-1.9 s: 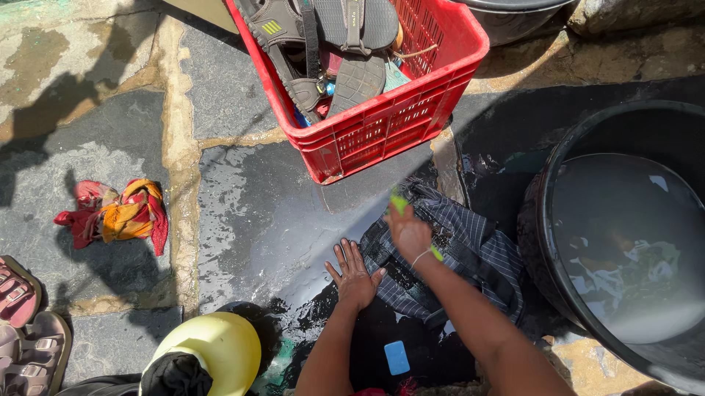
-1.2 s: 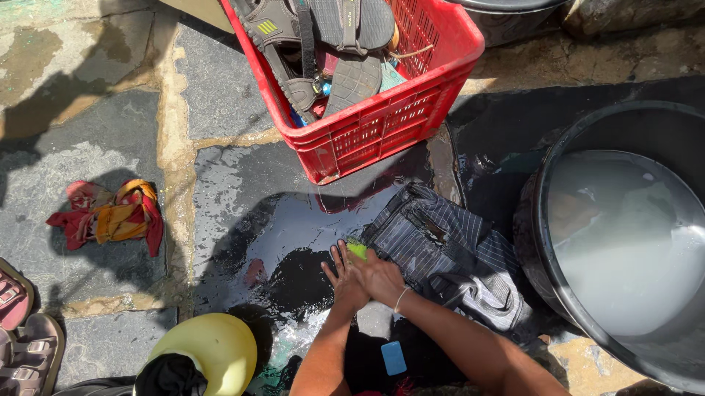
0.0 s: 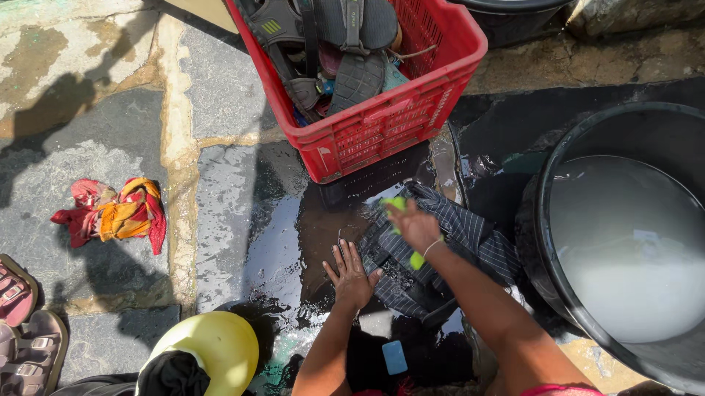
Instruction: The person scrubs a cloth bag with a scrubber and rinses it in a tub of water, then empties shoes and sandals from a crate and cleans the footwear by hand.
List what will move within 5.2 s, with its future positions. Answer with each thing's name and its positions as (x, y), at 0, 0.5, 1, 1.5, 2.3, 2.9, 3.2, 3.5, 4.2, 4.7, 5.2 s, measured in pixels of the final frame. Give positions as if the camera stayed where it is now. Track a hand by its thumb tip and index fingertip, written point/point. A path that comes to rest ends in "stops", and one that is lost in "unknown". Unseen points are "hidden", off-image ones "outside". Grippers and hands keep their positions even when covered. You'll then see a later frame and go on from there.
green scrubber: (405, 225) (390, 247) (381, 254) (367, 251) (424, 191) (420, 197) (393, 234) (387, 235) (389, 265) (387, 261) (387, 251)
left hand: (381, 270)/(349, 245) (381, 270)/(350, 244) (378, 271)/(351, 242) (375, 270)/(352, 245) (381, 268)/(351, 242) (381, 267)/(350, 243) (381, 265)/(351, 242) (381, 266)/(351, 241) (391, 302)/(349, 245) stops
right hand: (391, 219)/(386, 204) (382, 239)/(370, 226) (370, 255)/(361, 240) (356, 263)/(352, 250) (404, 195)/(408, 181) (398, 200)/(401, 188) (385, 221)/(375, 207) (361, 235)/(363, 222) (381, 272)/(373, 256) (367, 270)/(366, 248) (364, 260)/(362, 243)

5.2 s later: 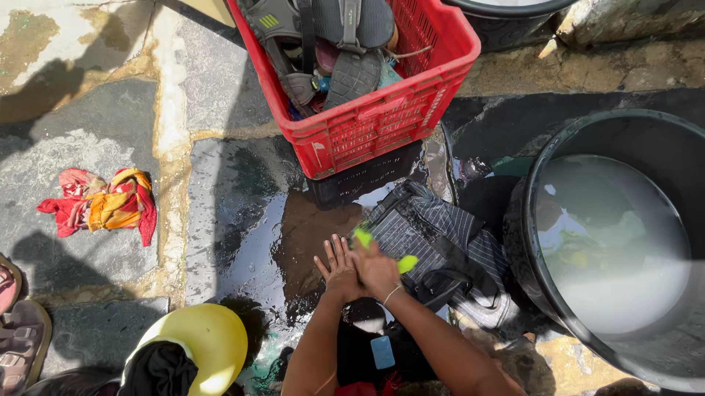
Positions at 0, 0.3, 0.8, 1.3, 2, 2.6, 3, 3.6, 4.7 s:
dark striped cloth bag: (432, 247) (422, 251) (422, 256) (426, 255) (421, 260) (431, 253) (424, 261) (433, 255) (431, 255)
green scrubber: (380, 249) (444, 223) (435, 229) (415, 227) (420, 197) (396, 208) (410, 208) (393, 207) (389, 241)
right hand: (356, 256)/(355, 239) (438, 202)/(447, 188) (429, 215)/(431, 193) (404, 219)/(406, 198) (399, 195)/(412, 180) (379, 214)/(393, 225) (396, 192)/(406, 179) (377, 210)/(384, 196) (379, 252)/(381, 232)

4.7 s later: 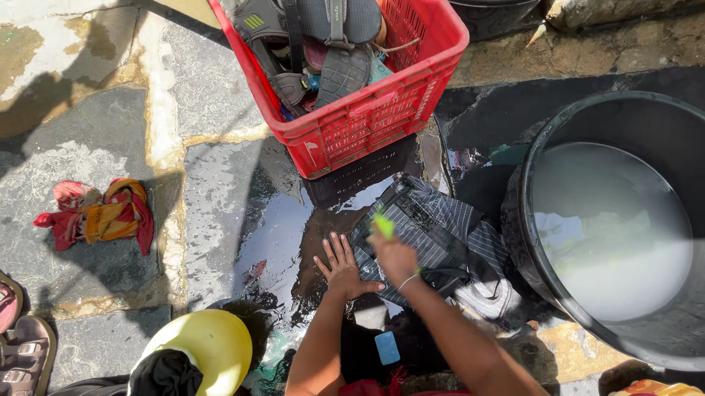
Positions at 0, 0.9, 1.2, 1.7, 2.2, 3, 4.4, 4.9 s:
dark striped cloth bag: (430, 244) (420, 246) (429, 245) (428, 245) (432, 240) (422, 253) (429, 245) (434, 206)
green scrubber: (387, 233) (422, 224) (360, 245) (357, 259) (367, 246) (409, 206) (553, 138) (532, 230)
left hand: (385, 291)/(340, 238) (385, 290)/(339, 237) (382, 292)/(343, 239) (377, 284)/(367, 245) (382, 292)/(351, 239) (385, 293)/(340, 241) (393, 235)/(372, 213) (435, 197)/(419, 188)
right hand: (378, 245)/(378, 225) (412, 204)/(425, 202) (359, 248)/(370, 235) (348, 259)/(360, 245) (353, 237)/(364, 223) (397, 182)/(412, 177) (556, 115)/(589, 113) (549, 208)/(569, 202)

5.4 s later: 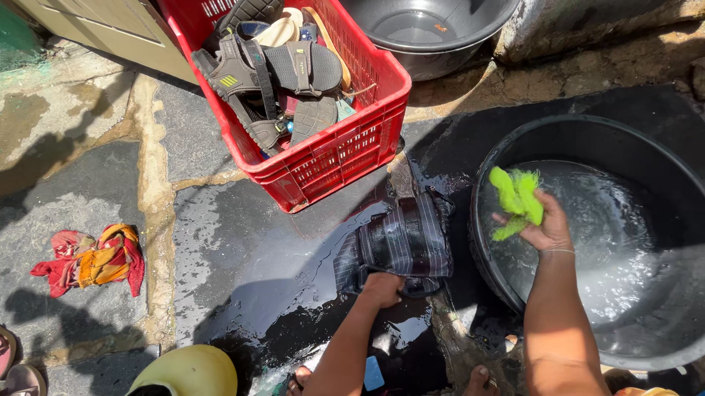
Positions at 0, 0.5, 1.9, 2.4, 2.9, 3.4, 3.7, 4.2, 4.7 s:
dark striped cloth bag: (394, 244) (383, 247) (400, 223) (680, 184) (541, 256) (510, 260) (494, 255) (481, 259) (473, 255)
green scrubber: (515, 201) (373, 298) (399, 351) stops
large black plastic tub: (595, 242) (595, 242) (595, 242) (595, 242) (597, 243) (560, 252) (528, 244) stops
left hand: (401, 303)/(399, 288) (368, 295)/(366, 290) (392, 214)/(388, 232) (697, 168)/(641, 201) (497, 242)/(464, 191) (448, 247)/(425, 204) (474, 226)/(467, 176) (478, 263)/(468, 215) (459, 261)/(455, 234)
right hand: (529, 196)/(515, 190) (360, 284)/(365, 271) (413, 258)/(429, 211) outside (544, 226)/(556, 217) (546, 226)/(547, 220) (512, 219)/(509, 215) (495, 216)/(504, 226) (474, 227)/(480, 235)

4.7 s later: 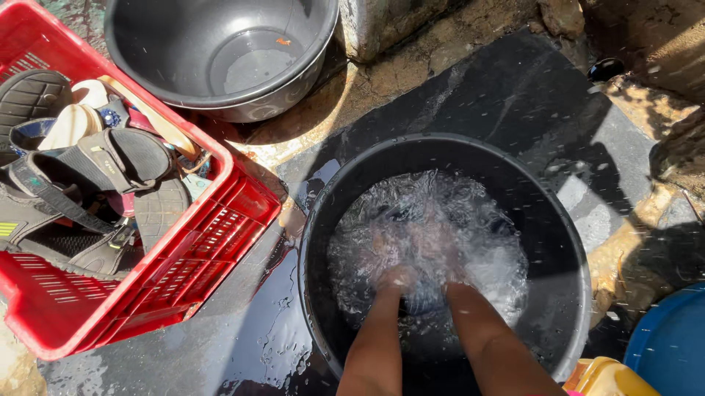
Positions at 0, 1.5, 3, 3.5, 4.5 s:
dark striped cloth bag: (419, 264) (405, 270) (424, 219) (423, 238) (400, 254)
left hand: (408, 280)/(393, 252) (337, 228)/(337, 216) (345, 219)/(344, 211) (346, 220)/(346, 211) (348, 217)/(347, 206)
right hand: (409, 235)/(419, 236) (362, 244)/(373, 229) (429, 184)/(457, 188) (416, 185)/(441, 190) (372, 235)/(382, 221)

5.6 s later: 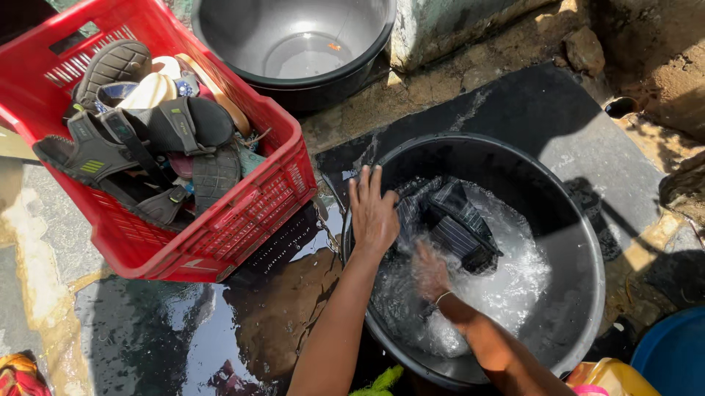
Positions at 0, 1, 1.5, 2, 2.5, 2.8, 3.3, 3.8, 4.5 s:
dark striped cloth bag: (446, 225) (459, 217) (438, 246) (426, 245) (425, 246) (425, 249) (419, 249) (435, 230) (433, 230)
left hand: (385, 208)/(391, 200) (428, 234)/(417, 204) (390, 232)/(390, 207) (399, 260)/(413, 207) (396, 236)/(397, 235) (395, 236)/(389, 218) (392, 237)/(398, 219) (397, 203)/(404, 191) (392, 209)/(396, 190)
right hand: (411, 281)/(415, 252) (527, 145)/(512, 161) (431, 249)/(430, 250) (421, 240)/(422, 230) (416, 253)/(416, 245) (427, 251)/(425, 243) (410, 239)/(411, 230) (435, 214)/(437, 208) (464, 197)/(481, 192)

